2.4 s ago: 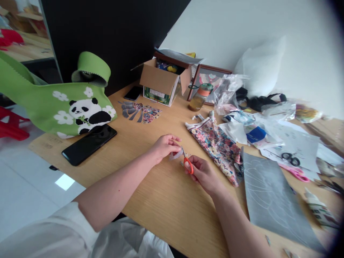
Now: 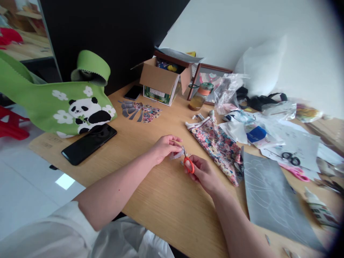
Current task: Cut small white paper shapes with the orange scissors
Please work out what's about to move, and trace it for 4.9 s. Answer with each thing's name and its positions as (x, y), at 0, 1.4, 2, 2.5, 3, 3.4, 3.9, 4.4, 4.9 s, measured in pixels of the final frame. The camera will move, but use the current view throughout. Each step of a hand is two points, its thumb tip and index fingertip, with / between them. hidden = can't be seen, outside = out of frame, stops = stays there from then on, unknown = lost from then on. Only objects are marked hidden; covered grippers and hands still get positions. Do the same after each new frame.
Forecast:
orange-handled scissors: (188, 163) (197, 154) (194, 155) (205, 151) (201, 153) (207, 151) (215, 150) (203, 152) (198, 153)
small white paper shape with floral fabric backing: (178, 154) (179, 154) (180, 163) (190, 155) (186, 157) (188, 155) (196, 151) (185, 147) (178, 140)
left hand: (182, 149)/(182, 142) (181, 154)/(182, 143) (184, 164)/(188, 153) (192, 159)/(187, 153) (186, 156)/(185, 146) (186, 149)/(182, 144) (197, 157)/(188, 158) (191, 155)/(186, 147) (183, 146)/(181, 139)
right hand: (184, 162)/(187, 169) (195, 153)/(194, 157) (192, 157)/(190, 159) (205, 150)/(199, 152) (200, 153)/(195, 153) (206, 149)/(200, 153) (217, 148)/(207, 152) (202, 152)/(197, 152) (196, 152)/(191, 155)

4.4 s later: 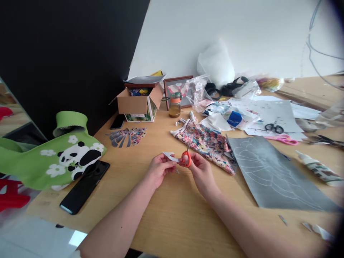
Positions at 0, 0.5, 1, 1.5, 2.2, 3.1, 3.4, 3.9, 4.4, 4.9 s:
orange-handled scissors: (187, 156) (182, 159) (177, 171) (177, 170) (177, 171) stops
small white paper shape with floral fabric backing: (171, 157) (164, 153) stops
left hand: (179, 163)/(174, 156) (169, 156)/(167, 151) (165, 154)/(165, 148) (167, 159)/(167, 151) (168, 160)/(168, 151) stops
right hand: (184, 157)/(183, 158) (178, 159)/(179, 162) (173, 172)/(179, 178) (172, 173)/(180, 177) (171, 175)/(179, 177) (172, 175)/(179, 180) stops

